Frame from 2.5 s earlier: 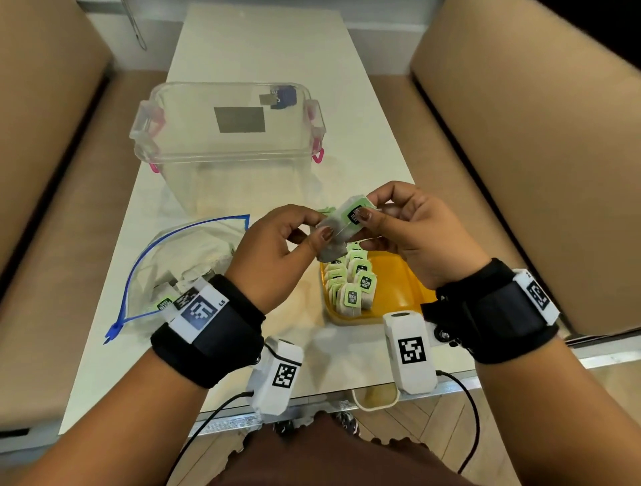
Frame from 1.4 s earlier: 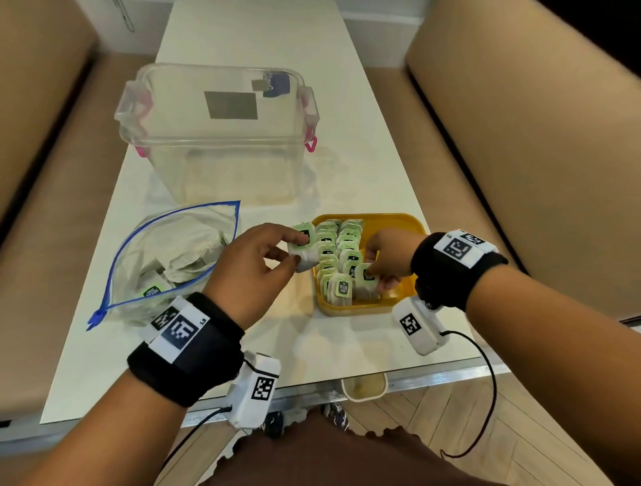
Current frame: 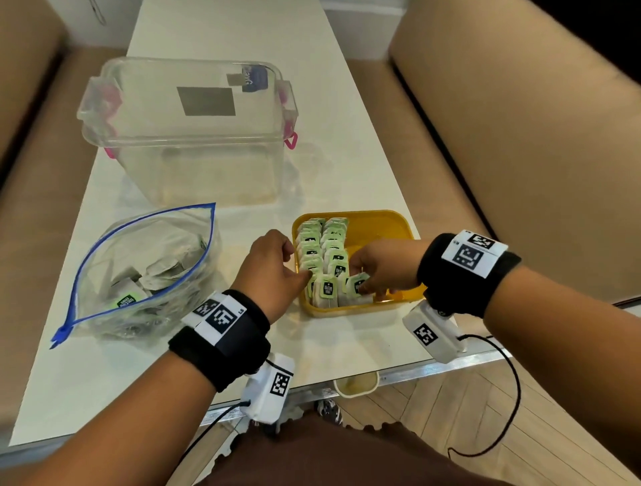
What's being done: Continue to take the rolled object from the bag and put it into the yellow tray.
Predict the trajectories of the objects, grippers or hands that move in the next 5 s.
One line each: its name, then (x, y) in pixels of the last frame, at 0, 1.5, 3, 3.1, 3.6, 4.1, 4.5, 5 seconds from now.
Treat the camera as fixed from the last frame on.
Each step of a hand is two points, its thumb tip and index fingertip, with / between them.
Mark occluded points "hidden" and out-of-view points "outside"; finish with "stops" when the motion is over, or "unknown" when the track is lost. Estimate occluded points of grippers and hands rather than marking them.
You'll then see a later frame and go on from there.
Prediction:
clear zip bag with blue seal: (143, 273) (143, 273) (129, 279) (126, 279) (111, 286) (113, 268) stops
bunch of green-tagged tea bags: hidden hidden hidden hidden (121, 289) (145, 208) (220, 219) (256, 228)
left hand: (307, 269)/(291, 252) (306, 272)/(296, 253) (86, 324)/(93, 265) (78, 323)/(82, 265) (65, 309)/(69, 254) (54, 228)/(80, 211) (145, 167)/(240, 192) (203, 190)/(280, 214)
right hand: (357, 288)/(354, 281) (343, 284)/(356, 274) (121, 309)/(129, 303) (111, 304)/(125, 303) (120, 283)/(104, 271) (154, 197)/(139, 177) (220, 202)/(201, 178) (255, 206)/(245, 191)

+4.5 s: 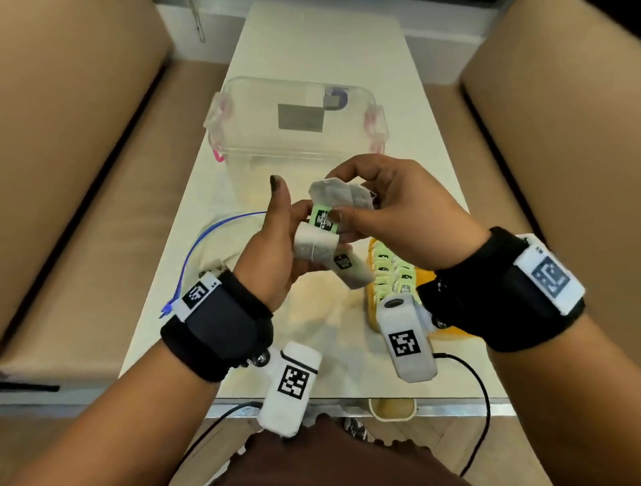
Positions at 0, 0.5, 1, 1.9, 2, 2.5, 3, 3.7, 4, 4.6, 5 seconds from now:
bunch of green-tagged tea bags: (330, 228) (353, 240) (344, 259) (343, 265) (344, 264) (340, 264) (352, 264) (365, 274) (348, 276) (349, 278) (357, 269)
rolled tea bag with green tag: hidden hidden hidden (373, 236) (374, 234) (383, 237) (385, 230) (409, 246) (426, 307) (418, 309) (435, 316)
left hand: (280, 177)/(345, 206) (310, 200)/(370, 230) (347, 221)/(363, 234) (346, 250)/(348, 241) (345, 250)/(347, 244) (340, 248)/(355, 250) (377, 252)/(371, 250) (384, 267)/(383, 260) (364, 265)/(367, 260) (366, 265)/(370, 261) (367, 252)/(367, 257)
right hand: (336, 214)/(325, 191) (360, 221)/(354, 206) (351, 258)/(339, 233) (387, 230)/(379, 229) (383, 233)/(380, 225) (395, 233)/(379, 223) (389, 224)/(369, 195) (414, 243)/(412, 242) (423, 302)/(427, 294) (423, 293)/(421, 291) (375, 294)/(378, 274)

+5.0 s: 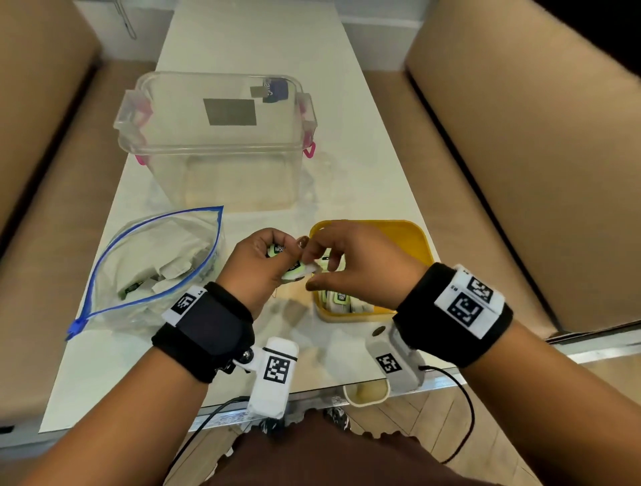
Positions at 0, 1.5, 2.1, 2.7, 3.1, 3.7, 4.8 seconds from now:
bunch of green-tagged tea bags: (290, 262) (285, 259) (289, 263) (303, 263) (307, 265) (295, 271) (294, 272)
rolled tea bag with green tag: hidden (309, 233) (319, 239) (339, 244) (348, 248) (373, 245) (370, 238)
left hand: (300, 243)/(298, 249) (301, 224)/(308, 229) (312, 231)/(317, 233) (332, 260)/(324, 263) (336, 266)/(331, 266) (320, 274)/(309, 270) (321, 276)/(308, 272)
right hand: (306, 285)/(308, 265) (331, 236)/(334, 225) (335, 246)/(330, 239) (343, 228)/(346, 220) (357, 232)/(357, 229) (381, 234)/(380, 234) (386, 223)/(379, 222)

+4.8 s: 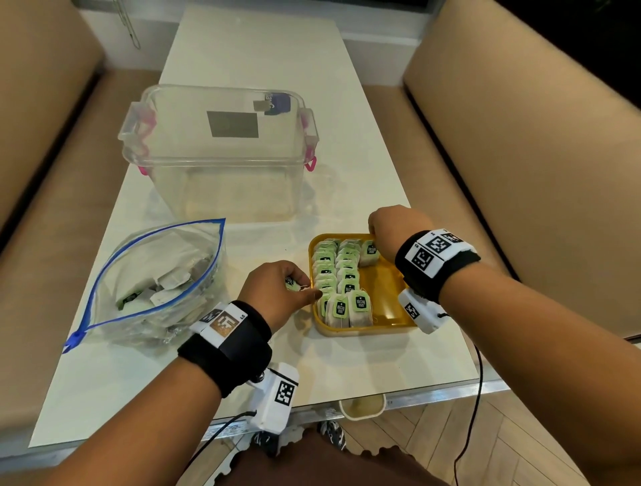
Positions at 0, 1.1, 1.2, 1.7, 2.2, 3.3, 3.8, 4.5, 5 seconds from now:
bunch of green-tagged tea bags: (293, 285) (297, 259) (298, 254) (285, 256) (297, 267) hidden hidden hidden hidden
rolled tea bag with green tag: hidden (298, 266) (299, 265) (331, 238) (362, 239) (370, 256) (369, 254) hidden hidden
rolled tea bag with green tag: hidden hidden hidden hidden hidden (290, 283) (295, 282) (327, 274) (334, 275)
left hand: (321, 289)/(308, 285) (292, 233)/(310, 236) (292, 235)/(310, 237) (311, 242)/(315, 252) (310, 268)/(324, 265) (292, 283)/(295, 255) (298, 285)/(301, 254) (333, 285)/(324, 241) (327, 269)/(329, 271)
right hand: (385, 237)/(379, 236) (295, 271)/(314, 269) (297, 270)/(313, 264) (335, 233)/(348, 242) (373, 228)/(367, 228) (378, 240)/(377, 229) (378, 238)/(379, 233) (326, 271)/(325, 261) (339, 247)/(342, 243)

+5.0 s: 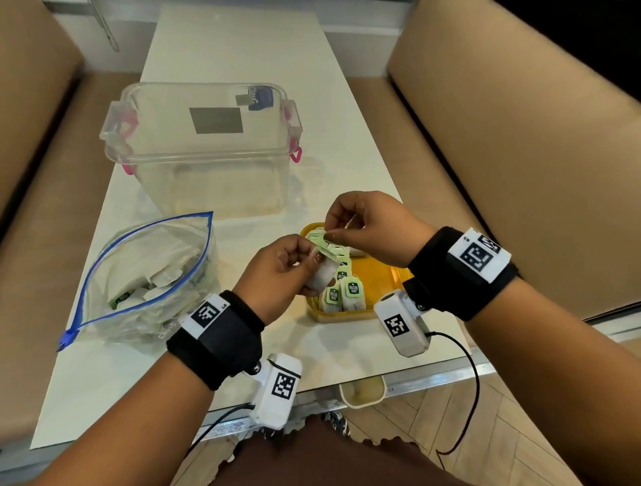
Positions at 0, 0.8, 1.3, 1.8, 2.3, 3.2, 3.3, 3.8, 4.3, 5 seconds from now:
clear zip bag with blue seal: (143, 280) (143, 280) (143, 280) (143, 280) (143, 280) (143, 280) (143, 280) (150, 288) (171, 310) (181, 287)
rolled tea bag with green tag: (322, 261) (328, 263) (336, 249) (371, 250) (361, 249) stops
left hand: (316, 255)/(318, 257) (312, 266)/(330, 260) (322, 256)/(323, 255) (310, 267)/(297, 257) (312, 278)/(301, 260) (291, 231)/(280, 216) (259, 205)/(251, 189) (102, 289)/(109, 281) (105, 332)/(125, 290) (100, 293)/(114, 264)
right hand: (326, 232)/(329, 229) (335, 244)/(327, 246) (342, 233)/(337, 225) (370, 236)/(368, 233) (365, 233)/(361, 232) (312, 217)/(323, 217) (273, 215)/(286, 218) (160, 292)/(146, 297) (164, 326)/(157, 296) (161, 268)/(161, 266)

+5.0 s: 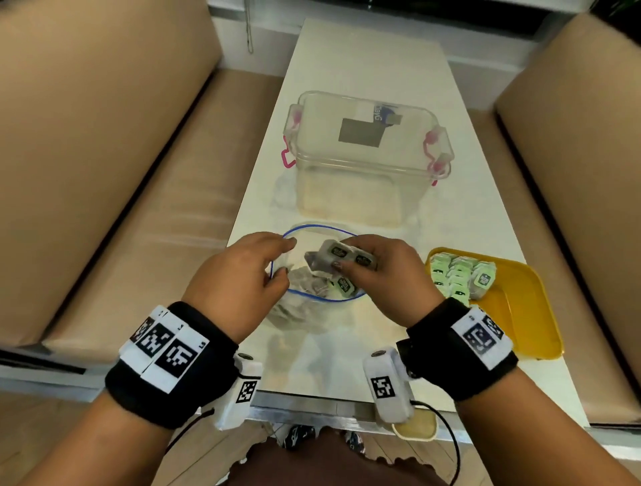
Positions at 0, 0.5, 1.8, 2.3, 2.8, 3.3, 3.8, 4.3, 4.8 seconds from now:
clear zip bag with blue seal: (312, 276) (274, 268) stops
bunch of green-tagged tea bags: (340, 263) (476, 232) (471, 267) (482, 268) (474, 271) (459, 277) (447, 280) (461, 280) (458, 282)
rolled tea bag with green tag: hidden hidden (519, 266) (524, 262) (519, 272) (506, 278) (486, 288) (511, 297) (511, 297)
rolled tea bag with green tag: hidden hidden hidden hidden hidden hidden hidden (472, 266) (512, 253)
left hand: (284, 268)/(296, 245) (442, 195)/(432, 187) (484, 258)/(487, 255) (511, 270)/(498, 259) (492, 278)/(499, 260) (472, 282)/(482, 274) (462, 280)/(466, 274) (481, 285)/(471, 280) (478, 281)/(473, 276)
right hand: (336, 259)/(333, 256) (486, 230)/(463, 217) (527, 259)/(533, 258) (530, 255)/(535, 252) (531, 269)/(538, 265) (520, 267)/(513, 268) (493, 271)/(486, 268) (499, 261)/(493, 261) (526, 241)/(512, 241)

